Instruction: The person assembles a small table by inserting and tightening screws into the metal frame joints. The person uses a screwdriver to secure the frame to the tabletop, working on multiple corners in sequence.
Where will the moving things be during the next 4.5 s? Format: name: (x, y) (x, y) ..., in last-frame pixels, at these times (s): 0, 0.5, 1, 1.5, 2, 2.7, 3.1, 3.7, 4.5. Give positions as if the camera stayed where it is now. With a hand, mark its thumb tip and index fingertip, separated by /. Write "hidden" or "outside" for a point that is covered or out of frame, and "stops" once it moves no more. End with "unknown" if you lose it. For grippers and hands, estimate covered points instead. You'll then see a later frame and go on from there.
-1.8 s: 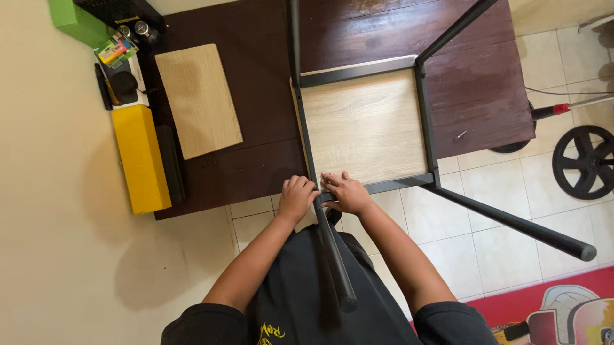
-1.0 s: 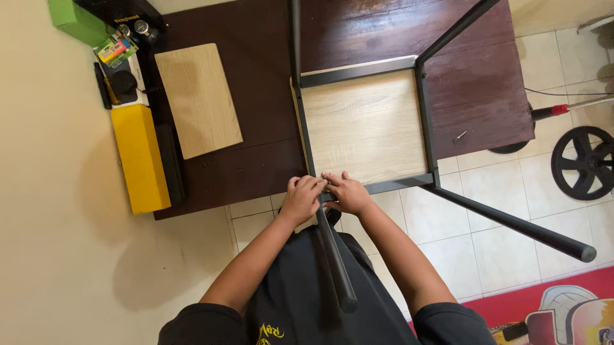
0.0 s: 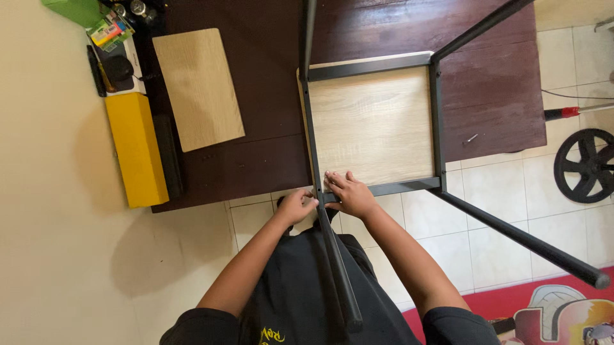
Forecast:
small metal hex key: (310, 196) (312, 198) (313, 198) (307, 189) (309, 181) (321, 187) stops
left hand: (316, 202)/(310, 195) (323, 196)/(311, 200) (324, 195)/(313, 200) (300, 190)/(307, 186) (313, 183)/(309, 169) (317, 193)/(324, 185) (319, 194)/(320, 188) stops

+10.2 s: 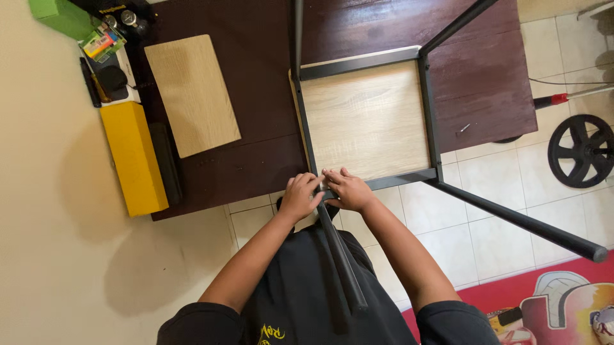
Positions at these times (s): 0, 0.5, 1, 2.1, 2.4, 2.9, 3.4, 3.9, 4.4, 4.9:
left hand: (322, 195)/(322, 178) (317, 194)/(326, 188) (323, 191)/(323, 187) (321, 191)/(318, 188) (315, 196)/(323, 188) (320, 192)/(319, 190) (323, 191)/(320, 185) (285, 183)/(283, 175) (288, 183)/(286, 179) (321, 213)/(314, 178)

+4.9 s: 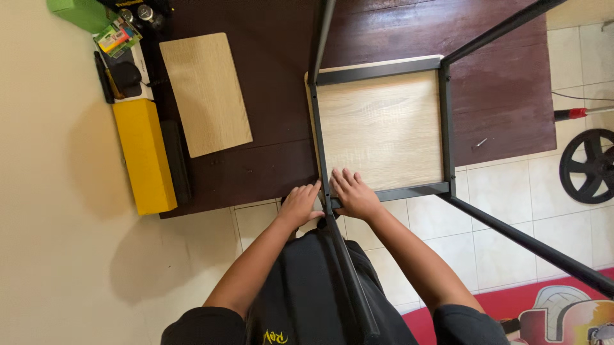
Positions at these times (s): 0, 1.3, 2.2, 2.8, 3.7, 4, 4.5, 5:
small metal hex key: hidden hidden hidden (323, 186) (329, 194) stops
left hand: (324, 216)/(320, 180) (326, 222)/(317, 188) (325, 222)/(318, 186) (324, 189)/(324, 177) (328, 196)/(331, 191) (326, 200)/(333, 194) (330, 200)/(327, 195) (329, 201)/(326, 198)

